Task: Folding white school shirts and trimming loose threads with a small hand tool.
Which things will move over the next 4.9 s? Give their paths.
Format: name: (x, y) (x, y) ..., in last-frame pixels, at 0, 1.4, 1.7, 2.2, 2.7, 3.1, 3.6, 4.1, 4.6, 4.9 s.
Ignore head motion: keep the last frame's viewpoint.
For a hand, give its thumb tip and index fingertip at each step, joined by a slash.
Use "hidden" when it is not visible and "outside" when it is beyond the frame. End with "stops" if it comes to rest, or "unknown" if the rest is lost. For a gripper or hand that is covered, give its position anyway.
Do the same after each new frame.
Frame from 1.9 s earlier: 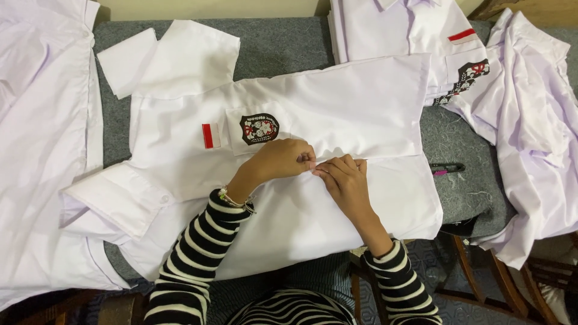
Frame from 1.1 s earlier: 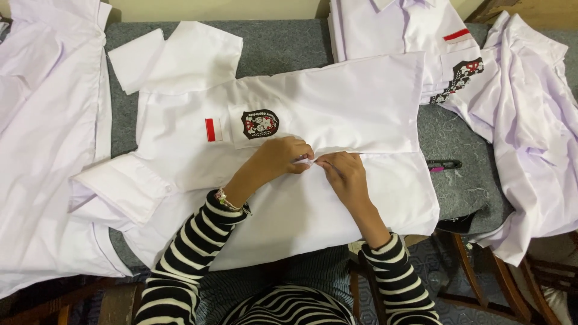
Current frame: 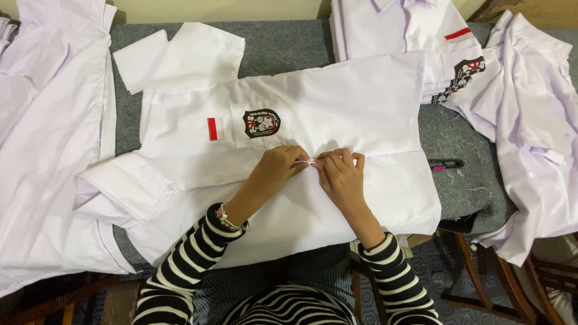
left hand: (307, 165)/(304, 161) (307, 165)/(306, 161) (306, 167)/(303, 161) (305, 170)/(312, 146) (357, 160)/(354, 153) (354, 154)/(350, 153) (357, 156)/(351, 153) (349, 141)/(348, 145) (352, 145)/(351, 151) (352, 145)/(349, 149)
right hand: (314, 162)/(320, 165) (315, 159)/(316, 162) (317, 165)/(317, 162) (382, 165)/(382, 143) (365, 158)/(367, 154) (359, 161)/(359, 154) stops

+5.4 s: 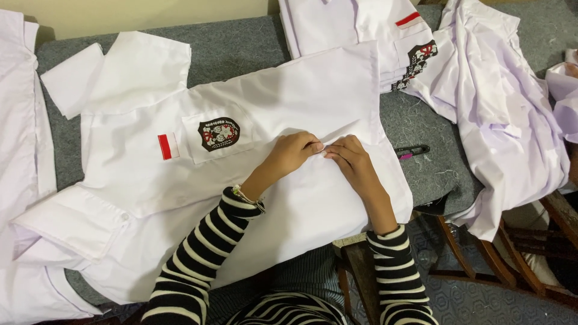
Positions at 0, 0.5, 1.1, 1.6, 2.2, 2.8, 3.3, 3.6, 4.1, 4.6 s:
left hand: (322, 146)/(320, 149) (323, 147)/(320, 150) (321, 156)/(323, 150) (320, 154)/(320, 153) (316, 157)/(310, 160) (319, 157)/(315, 157) (316, 156)/(315, 157) (318, 156)/(316, 151) (318, 161)/(319, 155) (242, 198)/(248, 194)
right hand: (327, 154)/(325, 152) (326, 154)/(325, 151) (325, 153)/(326, 152) (323, 160)/(323, 151) (322, 158)/(324, 157) (323, 156)/(325, 155) (324, 156)/(325, 154) (324, 154)/(326, 156) (327, 163)/(330, 160) (372, 140)/(375, 143)

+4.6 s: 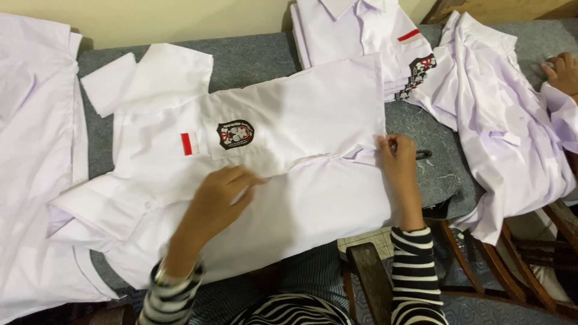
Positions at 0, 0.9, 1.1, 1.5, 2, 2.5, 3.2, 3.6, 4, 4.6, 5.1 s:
white short-sleeved school shirt with badge: (242, 164) (241, 172) (239, 173) (241, 175) (232, 183) (216, 202) (213, 203) (209, 205) (203, 217) (224, 207) (229, 206)
left hand: (255, 187)/(261, 184) (140, 226)/(119, 217) (141, 233)/(108, 225) (141, 267)/(134, 275) (81, 250)/(89, 249) (45, 241)/(51, 246) (56, 254)/(61, 253) (64, 214)/(69, 239) (94, 160)/(72, 154) (159, 139)/(138, 118) (84, 188)/(91, 191)
right hand: (376, 141)/(378, 145) (379, 129)/(393, 142) (376, 131)/(391, 125) (366, 121)/(378, 127) (368, 151)/(379, 153) (330, 179)/(342, 183) (276, 98)/(269, 104) (251, 145)/(281, 142) (280, 210)/(273, 188) (325, 147)/(344, 137) (365, 119)/(369, 119)

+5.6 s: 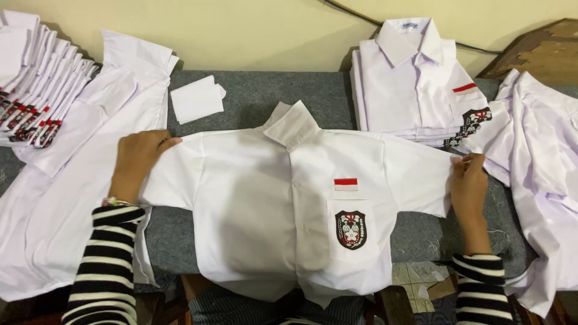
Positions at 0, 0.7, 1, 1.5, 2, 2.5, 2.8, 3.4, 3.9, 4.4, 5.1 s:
white short-sleeved school shirt with badge: (296, 215) (294, 215) (294, 224) (293, 228) (291, 227) (289, 227) (292, 225) (292, 225) (291, 222) (296, 218) (296, 222)
left hand: (182, 140)/(164, 150) (199, 225)/(186, 240) (179, 233)/(168, 248) (129, 201)/(129, 208) (134, 212)/(123, 181) (131, 216)/(129, 187) (119, 212)/(116, 190) (126, 222)/(110, 208) (172, 205)/(176, 183) (207, 184)/(202, 165) (275, 125)/(279, 122)
right hand: (458, 160)/(464, 161) (392, 220)/(398, 232) (386, 240)/(400, 249) (353, 220)/(357, 232) (334, 215)/(348, 230) (336, 213)/(349, 230) (337, 212)/(349, 230) (337, 213)/(347, 229) (373, 197)/(370, 194) (400, 189)/(403, 173) (319, 130)/(315, 130)

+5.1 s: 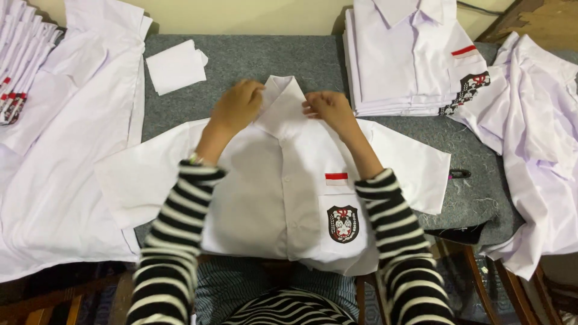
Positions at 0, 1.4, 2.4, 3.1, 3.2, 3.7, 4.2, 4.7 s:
white short-sleeved school shirt with badge: (285, 194) (285, 185) (285, 182) stops
left hand: (261, 92)/(265, 89) (300, 120)/(295, 109) (280, 79)/(273, 97) (260, 79)/(277, 93) (257, 77)/(272, 86) (261, 81)/(273, 79) (264, 117)/(288, 89) (304, 124)/(302, 104)
right hand: (308, 97)/(304, 97) (308, 103)/(306, 114) (312, 109)/(306, 108) (314, 112)/(319, 121) (312, 107)/(317, 116) (301, 112)/(303, 124) (306, 102)/(303, 113) (306, 104)/(302, 112)

